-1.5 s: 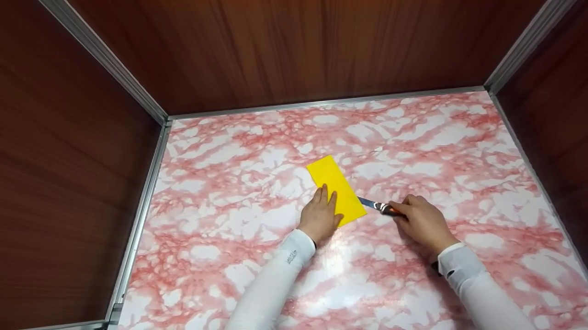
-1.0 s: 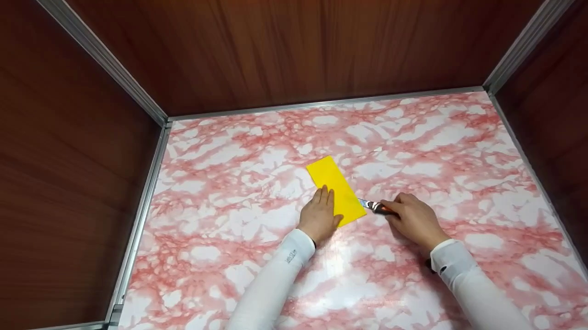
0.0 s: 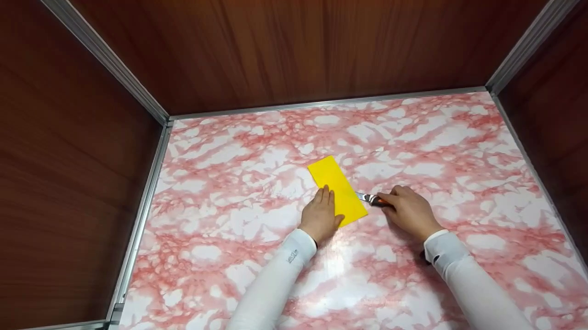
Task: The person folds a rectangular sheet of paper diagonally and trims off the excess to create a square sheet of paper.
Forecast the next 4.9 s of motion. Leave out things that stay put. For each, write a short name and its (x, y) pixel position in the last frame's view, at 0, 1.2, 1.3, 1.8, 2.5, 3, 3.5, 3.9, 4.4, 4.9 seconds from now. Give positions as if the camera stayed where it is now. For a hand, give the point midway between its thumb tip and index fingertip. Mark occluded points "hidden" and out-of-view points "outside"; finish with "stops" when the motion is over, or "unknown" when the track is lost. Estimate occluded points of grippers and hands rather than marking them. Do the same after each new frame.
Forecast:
right hand: (384, 199) (377, 203) (376, 203) (380, 200) (384, 198) (374, 194) (375, 191) (381, 190) (379, 193) (372, 191)

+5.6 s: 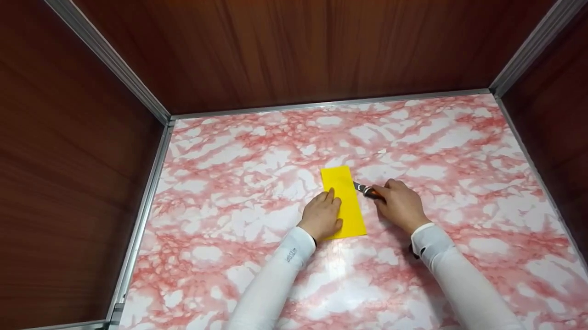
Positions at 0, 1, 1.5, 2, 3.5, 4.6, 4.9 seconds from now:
black and orange utility knife: (373, 192) (373, 190) (370, 187) (373, 184) (428, 175) stops
right hand: (378, 191) (377, 189) (372, 185) (377, 182) (431, 174) (368, 196) (349, 201)

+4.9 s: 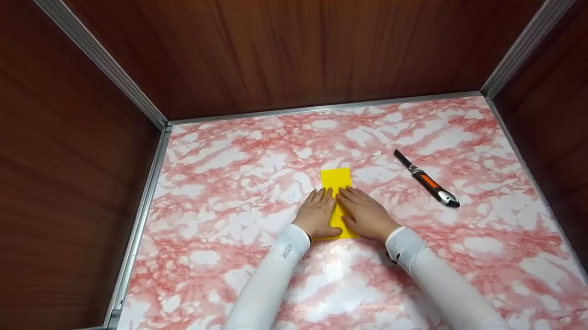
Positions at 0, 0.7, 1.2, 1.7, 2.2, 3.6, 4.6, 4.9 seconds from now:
yellow paper sheet: (335, 213) hidden hidden hidden (339, 211) (338, 211) (339, 207) (339, 197)
narrow yellow paper strip: (338, 200) (339, 202) (346, 202) (369, 201) (384, 201) (392, 193) stops
right hand: (345, 203) (340, 210) (349, 210) (370, 209) (385, 209) (356, 195) (352, 192) (359, 180)

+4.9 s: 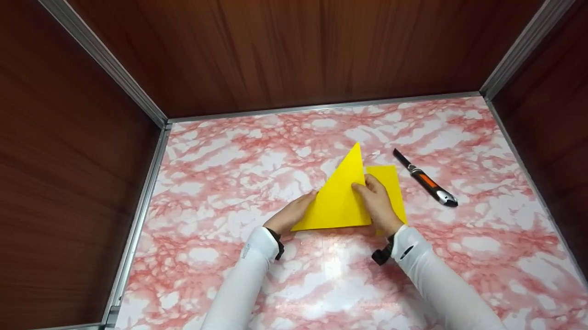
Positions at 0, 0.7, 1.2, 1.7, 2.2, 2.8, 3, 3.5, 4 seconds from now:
yellow paper sheet: (338, 195) (335, 190) (331, 195) (327, 203) stops
left hand: (321, 189) (312, 188) (302, 191) (298, 200) (299, 200) (308, 191) (324, 208) (326, 214) (326, 213)
right hand: (357, 179) (366, 182) (366, 193) (363, 193) (359, 196) (357, 191) (358, 191) (356, 192) (329, 212)

